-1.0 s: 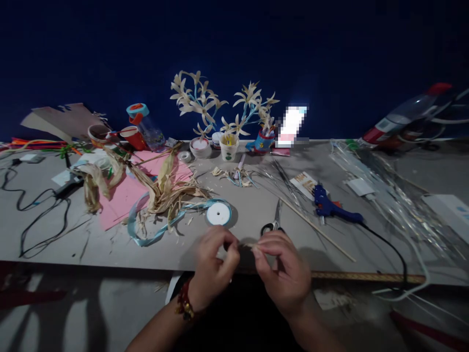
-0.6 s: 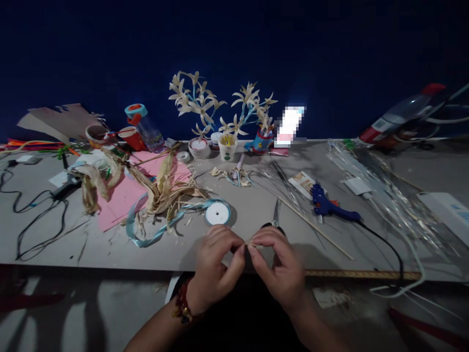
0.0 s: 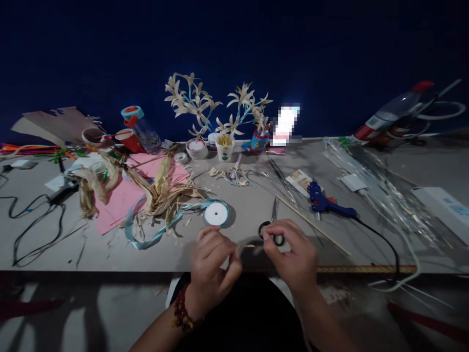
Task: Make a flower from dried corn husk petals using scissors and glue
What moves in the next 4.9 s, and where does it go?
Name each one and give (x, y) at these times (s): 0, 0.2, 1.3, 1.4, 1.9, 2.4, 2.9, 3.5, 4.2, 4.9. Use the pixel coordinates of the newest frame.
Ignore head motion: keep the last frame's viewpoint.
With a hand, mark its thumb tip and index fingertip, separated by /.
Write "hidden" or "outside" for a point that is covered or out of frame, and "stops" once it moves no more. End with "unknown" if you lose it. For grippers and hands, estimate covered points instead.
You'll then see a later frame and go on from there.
small corn husk petal: (248, 246) (245, 244) (242, 244) (245, 240) (237, 245) (236, 247) (240, 250) (244, 268) (248, 269) (246, 258)
left hand: (233, 250)/(240, 259) (234, 248)/(239, 259) (230, 249)/(235, 258) (230, 247)/(236, 256) (227, 250)/(233, 258) (225, 251)/(231, 259) (228, 248)/(235, 243) (244, 265)/(240, 270) (239, 260)/(235, 268) (233, 256)/(246, 257)
right hand: (266, 236)/(263, 241) (258, 244)/(252, 241) (264, 234)/(264, 239) (261, 240)/(259, 240) (264, 233)/(263, 241) (259, 233)/(256, 239) (249, 254)/(247, 259) (247, 263)/(252, 271) (253, 261)/(256, 269) (252, 257)/(249, 259)

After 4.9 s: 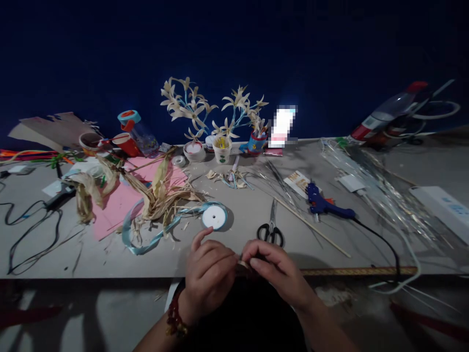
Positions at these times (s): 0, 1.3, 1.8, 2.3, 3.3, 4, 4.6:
small corn husk petal: (243, 263) (239, 255) (238, 253) (237, 250) (239, 246) (243, 257) (241, 267)
left hand: (230, 261)/(242, 262) (231, 260)/(236, 268) (230, 256)/(234, 265) (230, 253)/(233, 262) (226, 252)/(230, 261) (226, 256)/(236, 259) (235, 254)/(234, 262)
right hand: (248, 262)/(246, 264) (248, 253)/(244, 258) (242, 252)/(240, 259) (241, 251)/(238, 253) (256, 244)/(251, 242) (259, 249)/(252, 253) (246, 270)/(248, 277)

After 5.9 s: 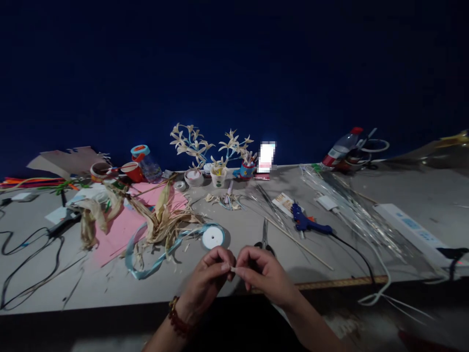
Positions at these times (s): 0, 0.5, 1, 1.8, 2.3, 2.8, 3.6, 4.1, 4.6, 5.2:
small corn husk petal: (234, 270) (242, 212) hidden hidden hidden hidden hidden hidden hidden hidden
left hand: (229, 267)/(226, 269) (228, 255)/(225, 263) (230, 258)/(227, 267) (169, 229)/(172, 226) (174, 221)/(176, 218) (181, 214)/(178, 214) (208, 236)/(211, 236) (207, 239)/(209, 236) stops
right hand: (236, 271)/(240, 274) (243, 214)/(242, 216) (246, 214)/(243, 215) (260, 250)/(258, 251) (258, 246)/(256, 249) (270, 242)/(268, 246) (295, 226)/(293, 228) (299, 223)/(300, 224) (291, 219)/(292, 222) (298, 230)/(299, 234)

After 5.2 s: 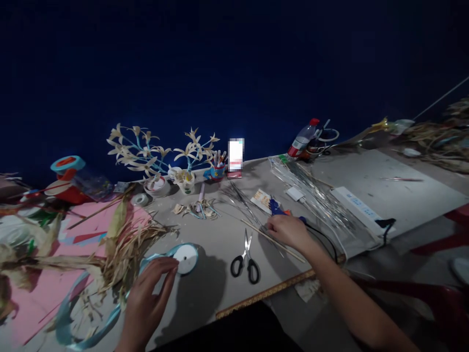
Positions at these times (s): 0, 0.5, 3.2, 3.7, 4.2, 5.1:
thin metal wire: (258, 224) (266, 239) hidden (238, 264) (207, 272) (211, 268)
left hand: (173, 272)/(177, 268) (174, 271)/(178, 267) (185, 271)/(191, 268) (182, 251)/(194, 250) (129, 293)/(156, 293) (203, 278)/(204, 271)
right hand: (271, 228)/(273, 232) (285, 253)/(284, 256) unknown

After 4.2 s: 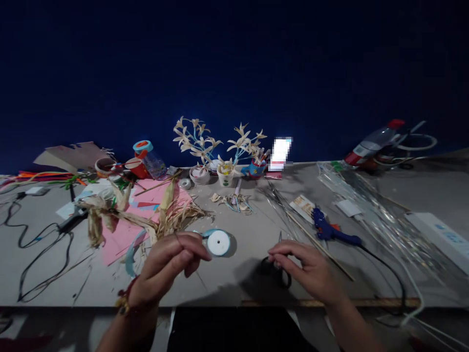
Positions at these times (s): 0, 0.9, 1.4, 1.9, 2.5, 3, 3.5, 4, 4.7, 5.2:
black-handled scissors: (278, 260) (278, 260) (278, 260) (278, 260) (278, 260) (278, 260) (278, 260) (280, 268) (276, 276) (268, 270)
thin metal wire: (245, 257) (248, 256) (254, 259) (253, 263) (254, 266) (254, 260) (251, 252) (255, 242) (258, 241) (261, 248)
left hand: (193, 247)/(210, 256) (239, 263)/(239, 258) (248, 261)/(252, 265) (244, 264)/(250, 270) (248, 267)/(251, 276) (249, 266)/(249, 277) (247, 260)/(246, 270) (250, 250)/(247, 259) (252, 242)/(252, 249) (260, 249)/(258, 256)
right hand: (277, 256)/(272, 258) (261, 251)/(257, 254) (260, 255)/(257, 259) (260, 256)/(255, 262) (259, 255)/(258, 266) (261, 248)/(260, 261) (273, 244)/(268, 258) (288, 284)/(286, 283) (273, 282)/(284, 288) (259, 278)/(275, 280)

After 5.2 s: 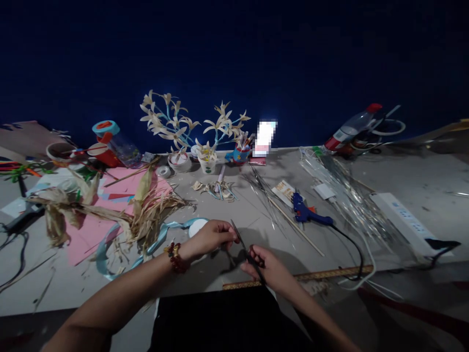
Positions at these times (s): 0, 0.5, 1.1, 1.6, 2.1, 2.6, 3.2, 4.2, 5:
black-handled scissors: (248, 255) (247, 247) (245, 237) (244, 237) (244, 238) (245, 239) (244, 238) (249, 229) (249, 241)
thin metal wire: (241, 236) (240, 232) (242, 233) (241, 233) (242, 234) (241, 236) (242, 234) (245, 224) hidden
left hand: (239, 237)/(238, 243) (238, 233)/(237, 238) (241, 230)/(238, 233) (239, 229)/(238, 232) (241, 232)/(238, 235) (240, 232)/(238, 235) (241, 233)/(239, 236) (243, 223)/(242, 230) (239, 81)/(258, 97)
right hand: (238, 264)/(254, 264) (235, 255)/(253, 256) (238, 241)/(252, 251) (238, 240)/(250, 250) (237, 239)/(250, 253) (238, 242)/(250, 253) (236, 239)/(249, 252) (248, 239)/(261, 237) (250, 246)/(241, 226)

